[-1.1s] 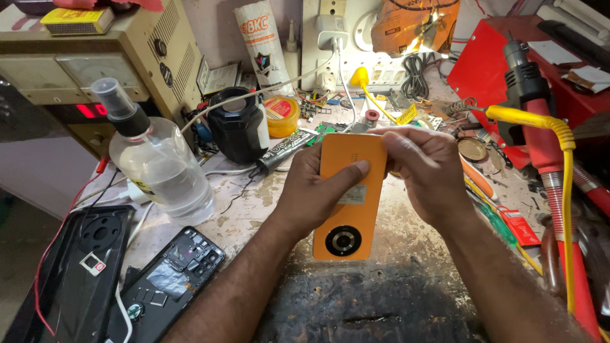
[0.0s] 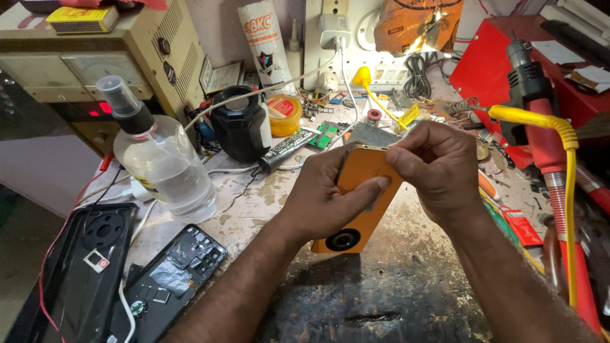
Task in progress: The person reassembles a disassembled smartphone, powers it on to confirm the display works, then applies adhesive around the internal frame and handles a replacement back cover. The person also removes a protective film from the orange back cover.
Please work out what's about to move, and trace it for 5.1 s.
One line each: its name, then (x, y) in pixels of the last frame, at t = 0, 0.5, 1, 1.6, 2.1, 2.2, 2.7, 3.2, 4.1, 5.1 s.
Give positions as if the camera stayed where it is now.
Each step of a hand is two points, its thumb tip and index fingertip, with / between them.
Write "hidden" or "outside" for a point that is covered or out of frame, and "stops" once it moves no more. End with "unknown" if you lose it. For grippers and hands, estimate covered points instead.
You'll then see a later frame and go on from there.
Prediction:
orange phone back cover: (356, 200) (362, 202) (344, 202) (355, 214) (343, 214) (344, 215) (347, 205) (340, 196) (325, 183) (336, 205)
left hand: (383, 185)/(377, 176) (386, 184)/(385, 162) (365, 171)/(366, 157) (386, 193)/(378, 173) (367, 186)/(368, 173) (373, 189)/(372, 175) (369, 177)/(367, 163) (358, 165)/(358, 150) (329, 140)/(331, 130) (360, 173)/(349, 148)
right hand: (393, 153)/(401, 156) (369, 152)/(401, 156) (391, 152)/(374, 145) (365, 151)/(396, 168) (379, 155)/(376, 165) (372, 154)/(387, 171) (419, 122)/(380, 152) (388, 138)/(366, 135) (353, 192)/(349, 118) (377, 137)/(361, 141)

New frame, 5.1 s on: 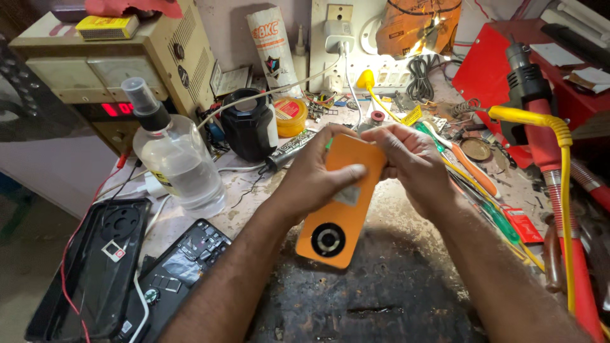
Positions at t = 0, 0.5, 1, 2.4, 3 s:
orange phone back cover: (341, 200) (371, 138) (314, 123) (305, 121) (304, 118)
left hand: (364, 169)/(354, 145) (269, 107)/(319, 109) (331, 129)/(308, 109) (324, 128)/(300, 115) (324, 128)/(296, 112)
right hand: (381, 135)/(366, 139) (422, 112)/(413, 107) (366, 151)/(350, 128) (363, 150)/(349, 137) (365, 149)/(346, 141)

